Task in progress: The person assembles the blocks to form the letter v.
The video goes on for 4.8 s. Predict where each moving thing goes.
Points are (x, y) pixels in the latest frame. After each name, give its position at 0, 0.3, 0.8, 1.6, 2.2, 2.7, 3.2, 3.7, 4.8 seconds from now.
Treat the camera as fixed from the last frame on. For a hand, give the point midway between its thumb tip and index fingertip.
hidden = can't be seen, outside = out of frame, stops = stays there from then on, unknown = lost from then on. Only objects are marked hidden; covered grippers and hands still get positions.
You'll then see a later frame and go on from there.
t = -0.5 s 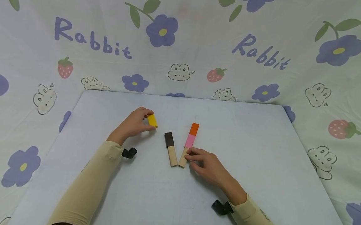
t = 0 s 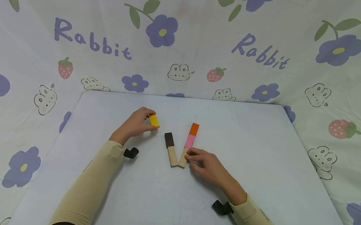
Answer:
yellow block: (154, 121) (156, 120) (159, 120) (162, 122) (165, 123) (166, 123) stops
left hand: (162, 120) (163, 120) (166, 120) (169, 122) (171, 123) (173, 123) stops

